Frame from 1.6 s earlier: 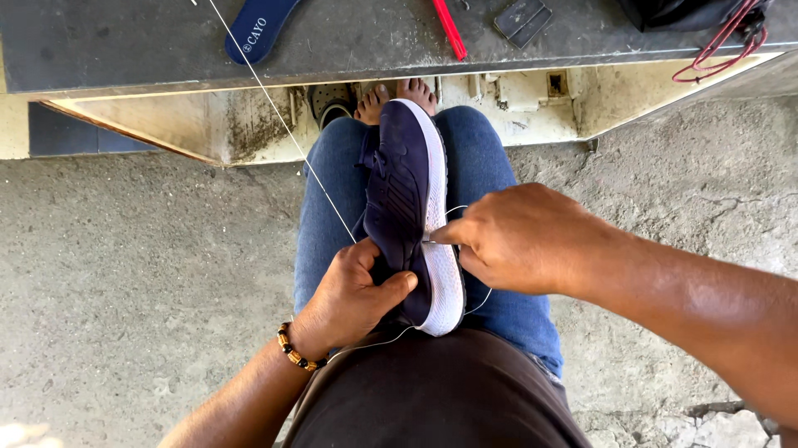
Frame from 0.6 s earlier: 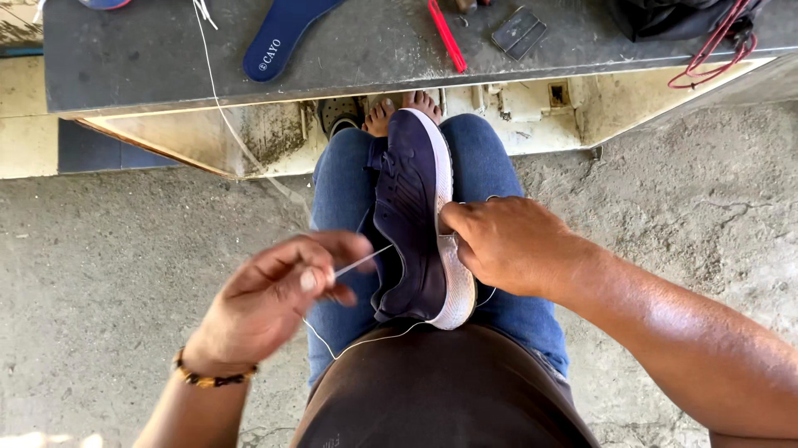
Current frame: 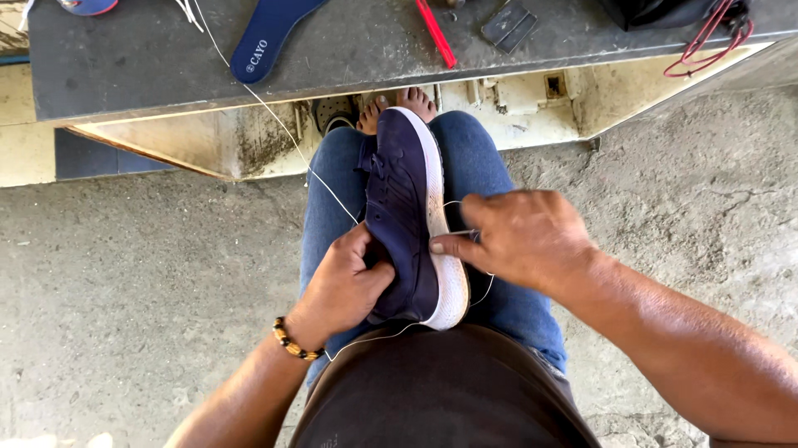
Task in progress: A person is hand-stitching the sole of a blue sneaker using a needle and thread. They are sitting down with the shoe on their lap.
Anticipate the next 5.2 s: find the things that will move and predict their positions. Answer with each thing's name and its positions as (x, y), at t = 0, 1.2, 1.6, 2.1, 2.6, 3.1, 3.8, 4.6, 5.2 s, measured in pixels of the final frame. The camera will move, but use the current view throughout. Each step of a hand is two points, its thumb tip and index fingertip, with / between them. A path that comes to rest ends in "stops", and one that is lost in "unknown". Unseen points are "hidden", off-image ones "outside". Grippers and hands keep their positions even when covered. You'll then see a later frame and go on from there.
stitching awl needle: (461, 233) (446, 234) (453, 247) (452, 249) (443, 245) (449, 239) stops
white thread: (327, 187) (301, 222) (303, 229) (316, 229) (327, 235) (329, 235) (343, 234) (326, 239) (325, 241)
left hand: (384, 267)/(406, 239) (253, 219)/(252, 231) (258, 226)/(258, 233) (306, 244)/(304, 248) (348, 251)/(334, 254) (347, 249)/(330, 251) (341, 247)/(339, 229) (374, 261)/(365, 268) (368, 262)/(355, 277)
right hand: (440, 245)/(482, 231) (458, 236)/(444, 235) (468, 250)/(459, 244) (467, 255)/(457, 249) (458, 257)/(451, 249) (441, 260)/(446, 235) (477, 253)/(463, 245) (471, 244)/(458, 236) (466, 248)/(454, 240)

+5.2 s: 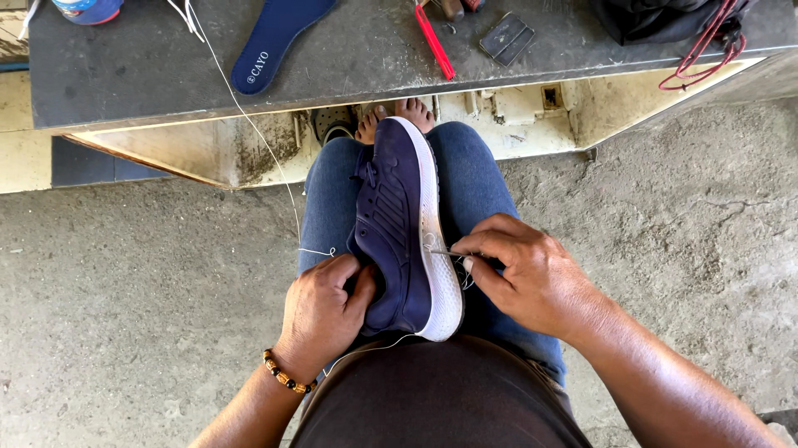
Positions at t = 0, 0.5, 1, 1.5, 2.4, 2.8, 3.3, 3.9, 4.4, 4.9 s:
navy sneaker with white sole: (403, 228) (404, 225) (402, 247) (406, 258) (406, 229) (407, 229) (406, 229) (410, 232) (408, 230) (400, 229)
stitching awl needle: (454, 254) (579, 281) hidden hidden (470, 261) (481, 260) (471, 257) (522, 235) (477, 259) (451, 268)
white thread: (324, 253) (483, 235) (556, 210) (495, 195) (377, 175) (380, 178) (374, 198) (377, 194) stops
left hand: (367, 274)/(354, 289) (394, 246)/(395, 219) (462, 243)/(469, 241) (466, 220)/(463, 231) (370, 275)/(364, 271) (321, 299)/(317, 329) (341, 262)/(314, 279) (358, 280)/(353, 277) (416, 300)/(412, 279) (408, 294)/(409, 278)
right hand: (467, 261)/(455, 253) (589, 264)/(535, 249) outside unknown

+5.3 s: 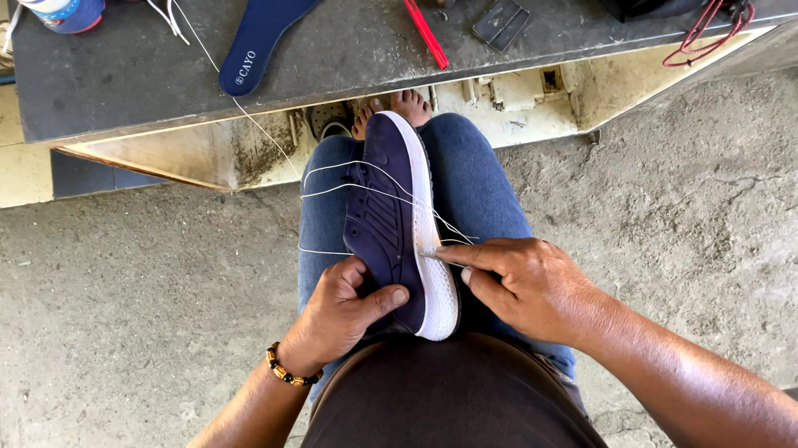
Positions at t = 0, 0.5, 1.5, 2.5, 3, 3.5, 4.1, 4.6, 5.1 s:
stitching awl needle: (449, 261) (439, 260) (447, 250) (470, 218) (446, 255) (445, 255) (450, 252) (452, 247) (458, 264)
white thread: (365, 187) (365, 187) (359, 183) (360, 185) (352, 191) (349, 191) (359, 181) stops
left hand: (405, 291)/(404, 275) (411, 294)/(405, 286) (359, 269)/(345, 284) (387, 273)/(390, 263) (282, 246)/(278, 275) (306, 266)/(300, 250) (379, 288)/(378, 232) (377, 288)/(371, 283) (375, 288)/(369, 283)
right hand: (470, 272)/(438, 252) (471, 273)/(440, 255) (459, 255)/(443, 251) (439, 265)/(493, 237) (460, 268)/(446, 263) (460, 259)/(444, 253) (442, 273)/(445, 255) (468, 258)/(457, 245) (474, 270)/(457, 265)

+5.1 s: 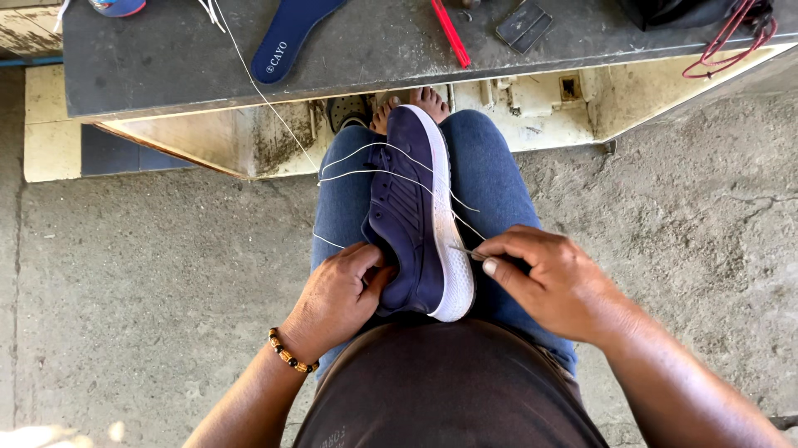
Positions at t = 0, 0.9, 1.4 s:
left hand: (389, 273)/(383, 268) (385, 274)/(376, 270) (381, 273)/(370, 282)

